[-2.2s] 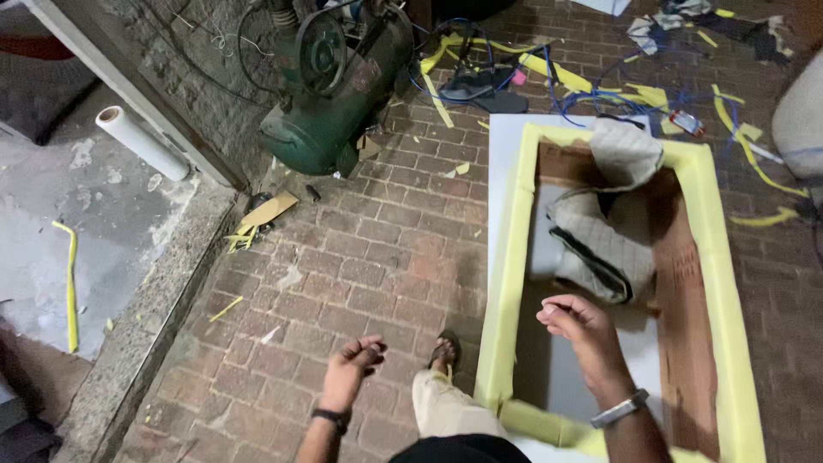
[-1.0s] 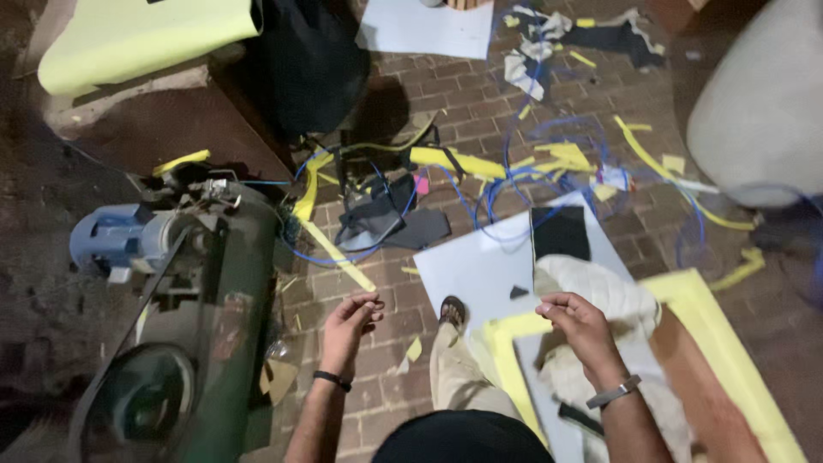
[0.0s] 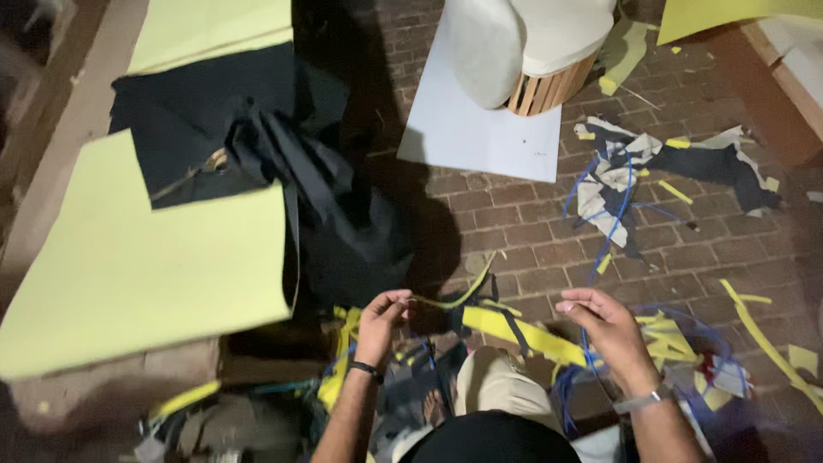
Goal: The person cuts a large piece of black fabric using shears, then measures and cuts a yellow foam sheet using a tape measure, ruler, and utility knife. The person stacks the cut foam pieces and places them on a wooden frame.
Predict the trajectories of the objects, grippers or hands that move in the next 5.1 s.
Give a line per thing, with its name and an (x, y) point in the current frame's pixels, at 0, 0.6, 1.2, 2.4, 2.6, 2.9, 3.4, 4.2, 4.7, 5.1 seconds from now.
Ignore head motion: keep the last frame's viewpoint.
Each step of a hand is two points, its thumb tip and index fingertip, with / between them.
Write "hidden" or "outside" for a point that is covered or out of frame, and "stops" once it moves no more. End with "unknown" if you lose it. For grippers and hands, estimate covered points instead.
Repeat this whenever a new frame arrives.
rectangular yellow foam sheet: (216, 18) (216, 18) (216, 18) (216, 18) (231, 14) (228, 11) (242, 36) (239, 38) stops
left hand: (402, 302)/(408, 296) (395, 113)/(399, 110) (358, 34)/(362, 33) (261, 36)/(258, 45) (251, 38)/(250, 55) (245, 40)/(251, 51) stops
right hand: (569, 309)/(563, 299) (520, 87)/(516, 90) (449, 7)/(449, 13) outside outside outside outside outside outside outside

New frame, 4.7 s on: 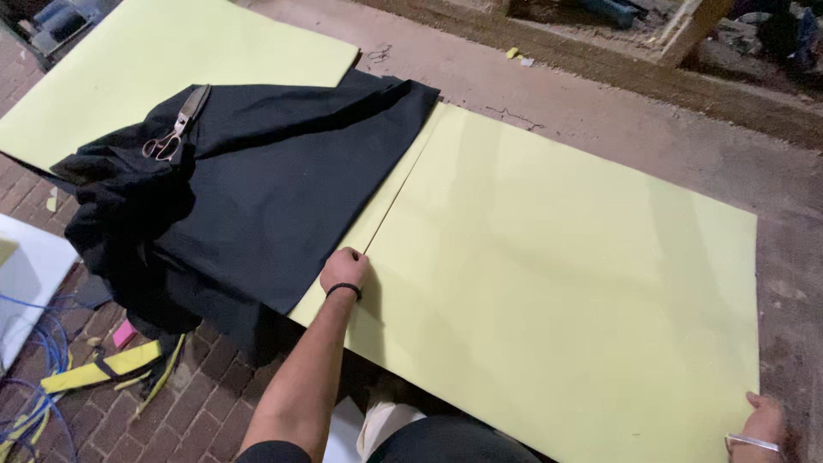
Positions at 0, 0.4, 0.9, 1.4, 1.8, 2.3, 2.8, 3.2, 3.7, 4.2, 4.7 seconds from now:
rectangular yellow foam sheet: (566, 289) (560, 286) (552, 271) (543, 268) (558, 276) (547, 276) (560, 280) (554, 283) (552, 277) stops
left hand: (362, 258)/(360, 261) (362, 258)/(359, 260) (462, 345)/(457, 305) (373, 285)/(362, 252) (352, 231)/(353, 208) (349, 230)/(351, 206) (350, 229)/(351, 204) (351, 228)/(353, 204) (353, 232)/(353, 207) (337, 299)/(343, 268) (319, 328)/(328, 297)
right hand: (752, 375)/(742, 376) (749, 377)/(759, 382) (539, 340)/(559, 314) (445, 326)/(457, 294) (378, 271)/(389, 239) (368, 249)/(383, 215) (428, 133)/(450, 116) (403, 171)/(424, 148) (364, 303)/(378, 272) (363, 353)/(368, 338) (356, 353)/(361, 350)

